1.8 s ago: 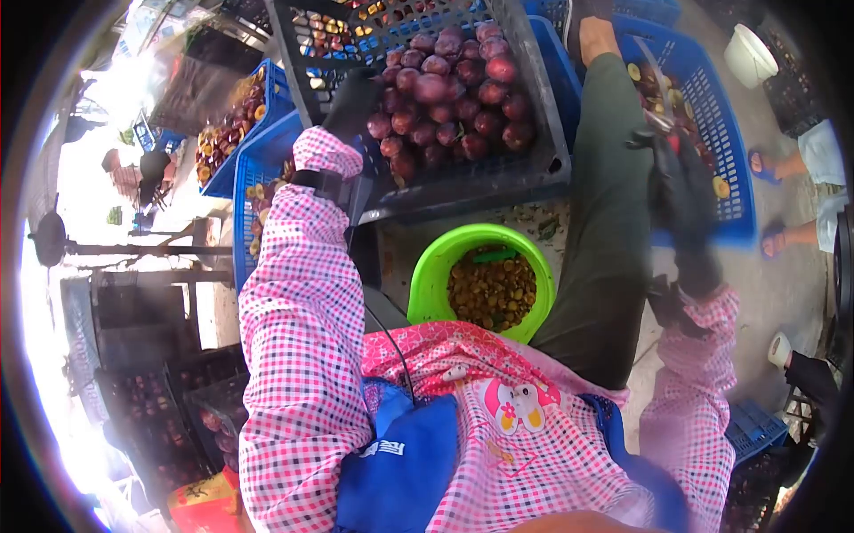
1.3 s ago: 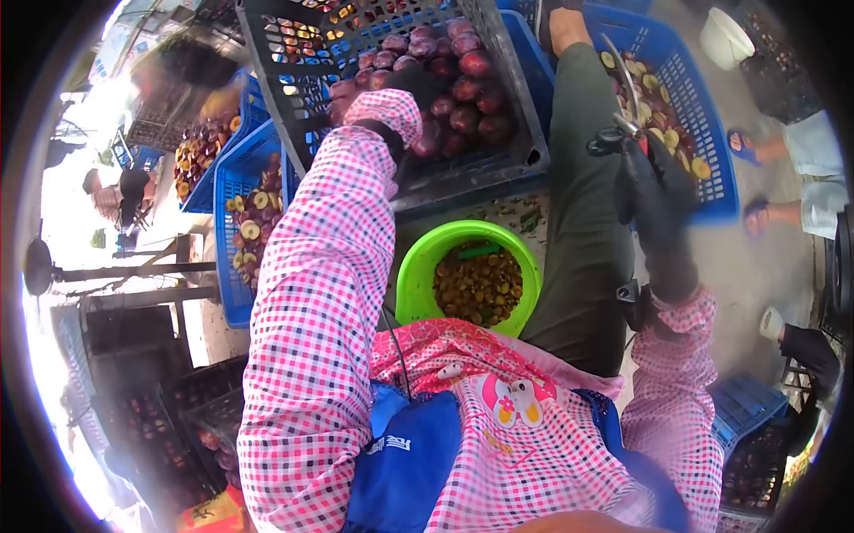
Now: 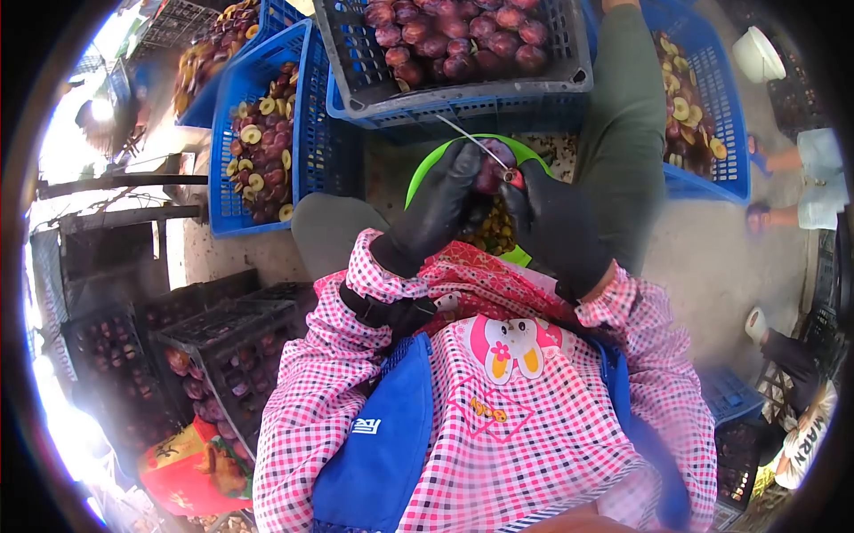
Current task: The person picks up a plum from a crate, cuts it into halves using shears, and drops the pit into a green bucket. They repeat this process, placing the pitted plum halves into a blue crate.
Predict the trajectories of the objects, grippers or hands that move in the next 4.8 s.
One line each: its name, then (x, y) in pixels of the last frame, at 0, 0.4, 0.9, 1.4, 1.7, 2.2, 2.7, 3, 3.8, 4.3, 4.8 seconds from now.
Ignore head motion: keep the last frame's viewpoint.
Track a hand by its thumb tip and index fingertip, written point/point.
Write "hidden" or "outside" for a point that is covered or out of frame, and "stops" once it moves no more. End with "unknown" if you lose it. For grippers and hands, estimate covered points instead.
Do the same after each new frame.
curved knife with red handle: (500, 163) (520, 156) (502, 169) (507, 169) (510, 178) (544, 146) (509, 172) (573, 111) (699, 80) (659, 81) (567, 134)
red-purple plum: (491, 164) (477, 142) (486, 151) (497, 147) (492, 147) (485, 157) (516, 195) (508, 199) hidden hidden hidden
red-purple plum: hidden hidden hidden hidden hidden hidden hidden hidden hidden (511, 49) (525, 169)
left hand: (464, 143)/(502, 158) (473, 143)/(483, 128) (488, 155)/(489, 140) (481, 154)/(499, 136) (482, 154)/(492, 130) (476, 154)/(492, 146) (500, 179)/(514, 180) (493, 175)/(524, 205) (454, 59)/(452, 51) (507, 45)/(510, 50) (512, 157)/(545, 152)
right hand: (506, 189)/(517, 176) (523, 193)/(528, 180) (503, 201)/(513, 192) (505, 199)/(514, 182) (504, 200)/(512, 183) (507, 195)/(535, 153) (496, 222)/(517, 171) (564, 174)/(546, 158) (683, 78)/(685, 73) (636, 91)/(639, 77) (536, 156)/(542, 143)

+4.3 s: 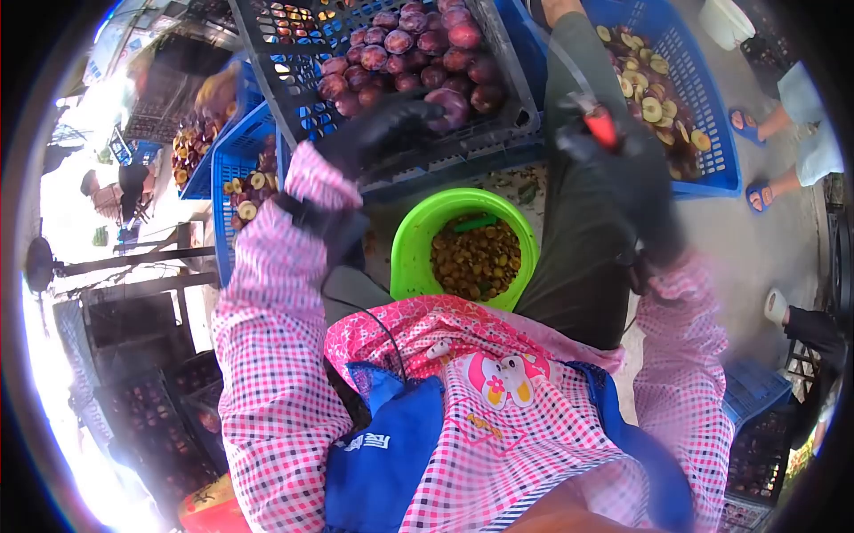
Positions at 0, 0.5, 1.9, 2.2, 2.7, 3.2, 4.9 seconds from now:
curved knife with red handle: (591, 109) (504, 194) (471, 222) (503, 188) (479, 241) (476, 241) (471, 226)
red-purple plum: (447, 109) (465, 240) (456, 235) (468, 230) (445, 218) (457, 228) (479, 251)
left hand: (439, 109)/(449, 108) (446, 236)/(486, 216) (434, 218)/(466, 211) (444, 216)/(476, 226) (441, 240)/(451, 202) (445, 232)/(469, 219) (456, 232)/(479, 226)
right hand: (564, 132)/(571, 110) (475, 224)/(484, 206) (475, 265)/(490, 257) (489, 222)/(487, 220) (486, 265)/(490, 255) (478, 265)/(482, 246) (459, 279)/(480, 227)

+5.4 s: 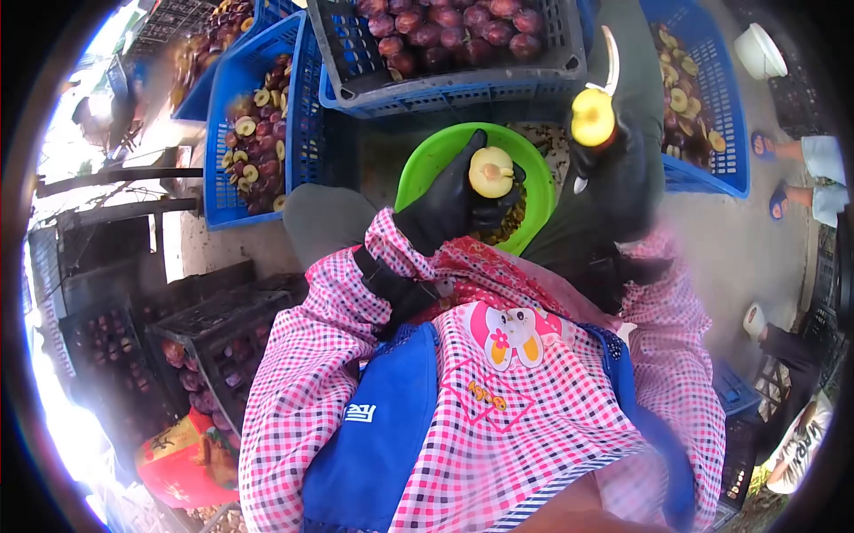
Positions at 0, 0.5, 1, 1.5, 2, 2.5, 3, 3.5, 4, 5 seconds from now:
curved knife with red handle: (611, 80) (541, 127) (723, 80) (716, 82) (543, 124) (526, 135) (519, 149) (517, 150) (508, 153) (518, 162)
red-purple plum: (491, 172) (457, 245) hidden hidden hidden hidden hidden hidden hidden hidden
red-purple plum: hidden hidden hidden outside (506, 127) (497, 145) (507, 145) (483, 124) (497, 132) (505, 128)
left hand: (479, 137)/(517, 181) (448, 145)/(490, 177) outside outside (469, 89)/(529, 119) (463, 116)/(511, 126) (482, 125)/(524, 139) (484, 132)/(488, 109) (497, 133)/(504, 118) (508, 142)/(501, 109)
right hand: (592, 128)/(577, 117) (528, 168)/(548, 132) (704, 74)/(707, 71) (710, 94)/(698, 81) (547, 154)/(551, 147) (530, 164)/(532, 149) (518, 174)/(530, 155) (521, 179)/(527, 165) (508, 181)/(516, 168) (508, 181)/(510, 172)

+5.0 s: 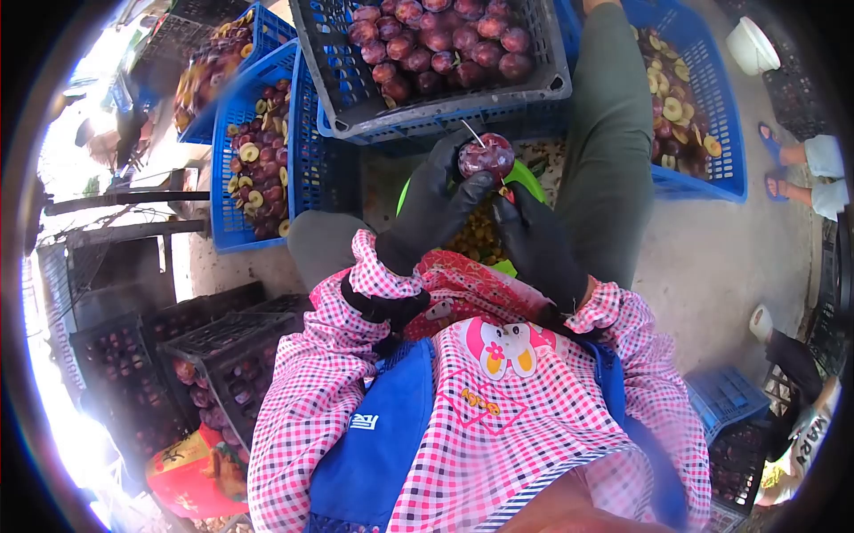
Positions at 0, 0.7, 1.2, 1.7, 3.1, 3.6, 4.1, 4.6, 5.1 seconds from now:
curved knife with red handle: (503, 188) (500, 169) (493, 170) (488, 207) (694, 93) (701, 79) (517, 159) (485, 197) (487, 209)
red-purple plum: (486, 157) (509, 199) (506, 201) (503, 262) hidden hidden hidden hidden hidden
red-purple plum: hidden hidden hidden hidden (476, 0) (494, 3) (468, 178) (451, 210) (462, 211)
left hand: (488, 172)/(483, 137) (496, 186)/(513, 184) (501, 179)/(540, 193) (484, 211)/(500, 252) (453, 15)/(455, 2) (490, 9)/(497, 18) (449, 178)/(472, 156) (417, 196)/(459, 184) (443, 204)/(471, 191)
right hand: (493, 207)/(496, 198) (480, 215)/(510, 174) (486, 220)/(508, 183) (485, 248)/(494, 226) (679, 90)/(680, 103) (692, 89)/(672, 79) (516, 194)/(509, 190) (489, 232)/(491, 221) (485, 237)/(504, 228)

